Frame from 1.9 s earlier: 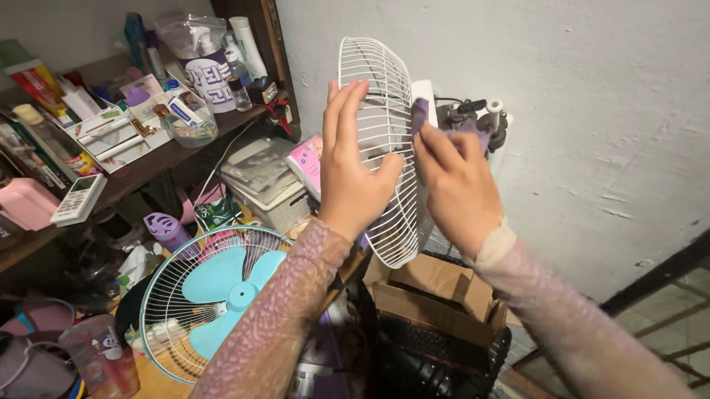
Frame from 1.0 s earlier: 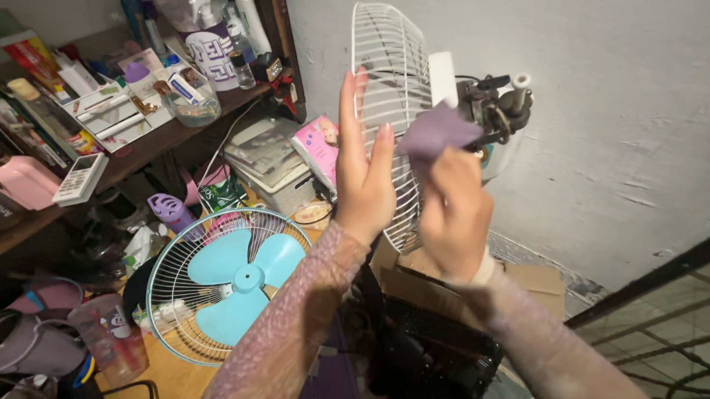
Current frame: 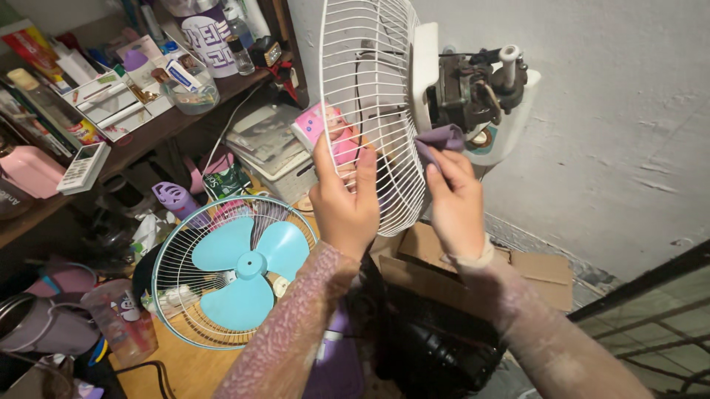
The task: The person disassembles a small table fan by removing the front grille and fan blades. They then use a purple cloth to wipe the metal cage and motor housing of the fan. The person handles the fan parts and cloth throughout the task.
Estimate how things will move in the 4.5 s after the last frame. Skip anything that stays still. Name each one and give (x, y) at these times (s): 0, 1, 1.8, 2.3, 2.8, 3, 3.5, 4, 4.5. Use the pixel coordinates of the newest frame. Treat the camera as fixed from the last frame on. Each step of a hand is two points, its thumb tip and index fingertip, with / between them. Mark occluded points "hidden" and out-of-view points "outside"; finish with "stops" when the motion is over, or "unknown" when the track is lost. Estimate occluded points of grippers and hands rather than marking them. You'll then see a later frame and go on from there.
purple cloth: (440, 140) (447, 150) (383, 249) (400, 167) (383, 223) (414, 169) (394, 224) (403, 182) (474, 155)
white fan with wire rear cage: (399, 100) (399, 109) (385, 119) (380, 116) (380, 113) (380, 122) (382, 123) (388, 123) (395, 109)
left hand: (368, 153)/(336, 125) (422, 217)/(422, 171) (382, 212)/(403, 189) (346, 196)/(285, 123) (329, 214)/(286, 118) (325, 205)/(291, 119) (335, 214)/(301, 122) (340, 199)/(315, 111) (445, 252)/(458, 207)
right hand: (429, 167)/(424, 145) (437, 175)/(434, 152) (416, 244)/(406, 225) (399, 180)/(404, 146) (372, 248)/(377, 236) (414, 186)/(421, 154) (367, 248)/(368, 233) (405, 203)/(407, 183) (465, 170)/(468, 156)

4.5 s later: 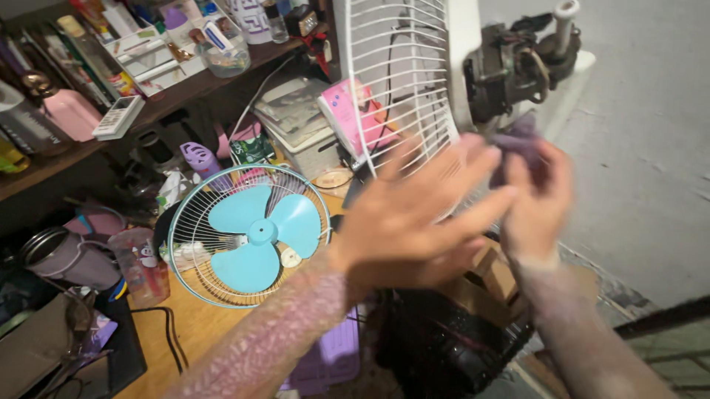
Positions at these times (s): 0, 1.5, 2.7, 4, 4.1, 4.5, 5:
purple cloth: (517, 144) (451, 218) (473, 145) outside outside (689, 132) (661, 100)
white fan with wire rear cage: (435, 80) (432, 89) (433, 94) (473, 80) (473, 80) (478, 89) (458, 73)
left hand: (467, 242)/(489, 195) (419, 155)/(326, 120) (424, 195)/(443, 165) outside outside (479, 48)/outside (447, 11)/outside
right hand: (503, 160)/(510, 145) (461, 227)/(466, 211) (467, 152)/(460, 140) (704, 236)/outside outside (663, 136)/(664, 103) (641, 130)/(697, 71)

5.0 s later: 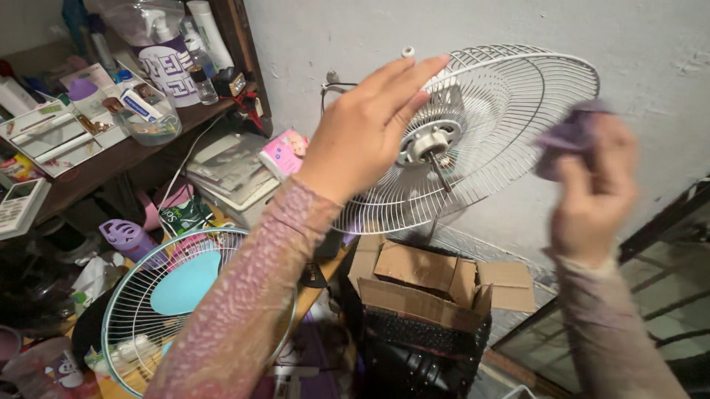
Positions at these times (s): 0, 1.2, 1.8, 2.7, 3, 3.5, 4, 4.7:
purple cloth: (571, 137) (514, 91) (506, 87) (496, 155) (527, 96) (489, 150) (493, 120) (441, 165)
white fan with wire rear cage: (435, 139) (448, 142) (451, 137) (445, 133) (440, 136) (435, 137) (432, 138) (433, 147)
left hand: (421, 97)/(442, 54) (427, 103)/(446, 65) (413, 110)/(448, 61) (392, 94)/(444, 46) (396, 102)/(447, 54) (381, 111)/(430, 64) (382, 111)/(433, 62) (390, 115)/(447, 68)
right hand: (565, 159)/(587, 117) (438, 115)/(427, 106) (507, 103)/(495, 80) (481, 172)/(476, 161) (517, 116)/(513, 108) (470, 168)/(454, 157) (477, 145)/(452, 134) (389, 178)/(377, 166)

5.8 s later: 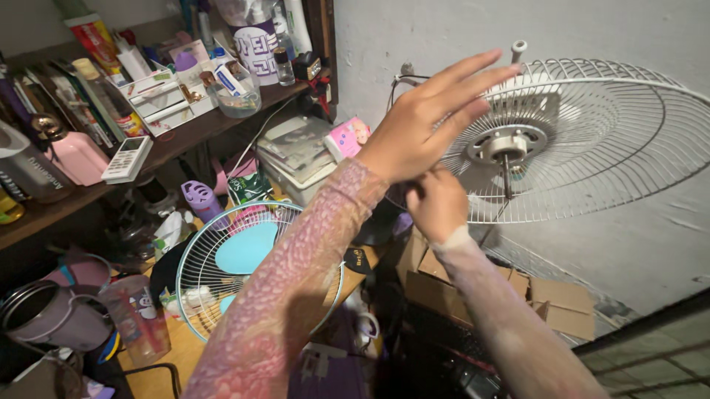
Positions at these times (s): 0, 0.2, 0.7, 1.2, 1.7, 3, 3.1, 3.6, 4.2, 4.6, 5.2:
purple cloth: (456, 133) (443, 129) (420, 188) (430, 155) (425, 198) (432, 196) (448, 196) (443, 188) (510, 198) (454, 190) (512, 189)
white fan with wire rear cage: (510, 142) (517, 138) (494, 141) (493, 139) (498, 139) (499, 144) (499, 144) (502, 139) stops
left hand: (472, 115)/(496, 74) (423, 126)/(431, 82) (411, 146)/(424, 109) (408, 152)/(430, 116) (408, 173)/(397, 134) (406, 207)/(389, 182) (424, 222)/(437, 203) (411, 184)/(436, 157) (413, 191)/(425, 165) (418, 194)/(438, 171) (419, 195)/(443, 167)
right hand: (412, 184)/(413, 171) (450, 152)/(448, 132) (424, 201)/(422, 184) (408, 166)/(411, 166) (433, 209)/(433, 195) (443, 218)/(436, 205) (453, 219)/(447, 208) (456, 215)/(453, 208) (509, 209)/(497, 205) (462, 211)/(459, 210) (525, 207)/(511, 190)

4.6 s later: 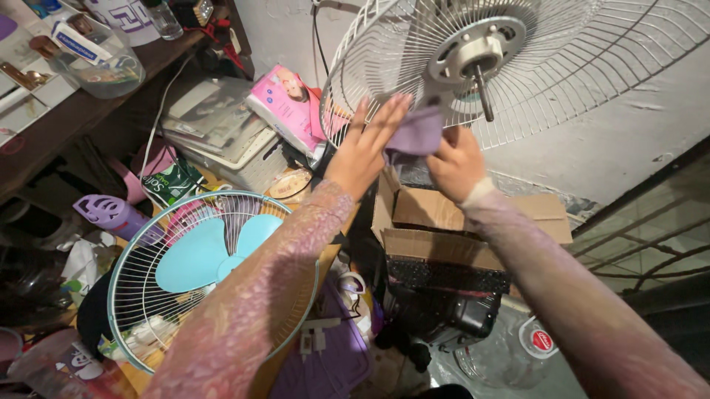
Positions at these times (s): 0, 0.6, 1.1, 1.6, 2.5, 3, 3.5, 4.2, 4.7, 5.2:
purple cloth: (416, 133) (484, 118) (439, 127) (431, 143) (430, 110) (548, 86) (612, 1) (538, 80) (541, 89) (452, 140)
white fan with wire rear cage: (477, 53) (477, 53) (469, 56) (475, 48) (472, 48) (484, 49) (485, 52) (493, 40) (496, 47) (497, 57)
left hand: (375, 148)/(393, 114) (377, 149)/(399, 108) (371, 145)/(379, 113) (384, 148)/(392, 106) (374, 148)/(374, 124) (376, 149)/(379, 118) (390, 146)/(391, 118) (401, 150)/(401, 121) (409, 159)/(424, 112) (417, 159)/(425, 133)
right hand: (431, 157)/(427, 156) (502, 136)/(485, 119) (446, 136)/(450, 129) (445, 161)/(434, 152) (441, 127)/(445, 107) (557, 93)/(561, 83) (573, 35)/(596, 30) (556, 104)/(551, 94) (558, 102)/(554, 93) (464, 178)/(451, 150)

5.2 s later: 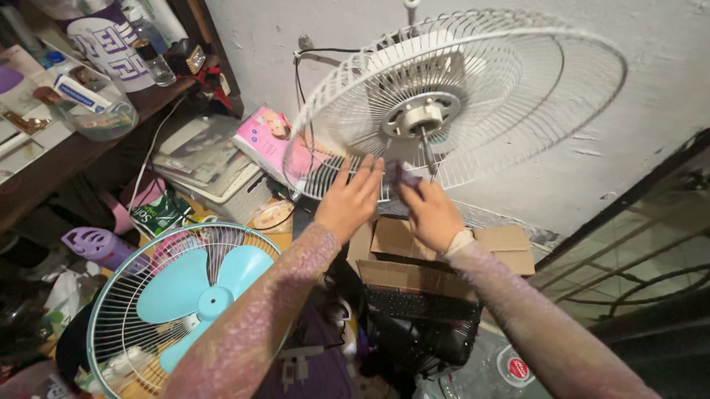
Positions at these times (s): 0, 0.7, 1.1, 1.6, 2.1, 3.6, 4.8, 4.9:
purple cloth: (403, 178) (523, 185) (573, 126) outside (334, 35) (521, 76) (530, 134) (535, 128)
white fan with wire rear cage: (424, 114) (422, 117) (435, 135) (442, 140) (439, 138) (449, 149) (441, 156) (450, 163)
left hand: (370, 195)/(377, 173) (339, 189)/(289, 175) (321, 134)/(320, 95) (350, 110)/(365, 66) (337, 119)/(339, 91) (532, 136)/outside (512, 87)/(466, 70) (535, 102)/(502, 66)
right hand: (414, 211)/(401, 187) (540, 191)/(536, 168) (596, 131)/(588, 106) (622, 36)/outside (371, 127)/(363, 84) (565, 114)/(542, 82) (542, 158)/(530, 135) (547, 144)/(533, 124)

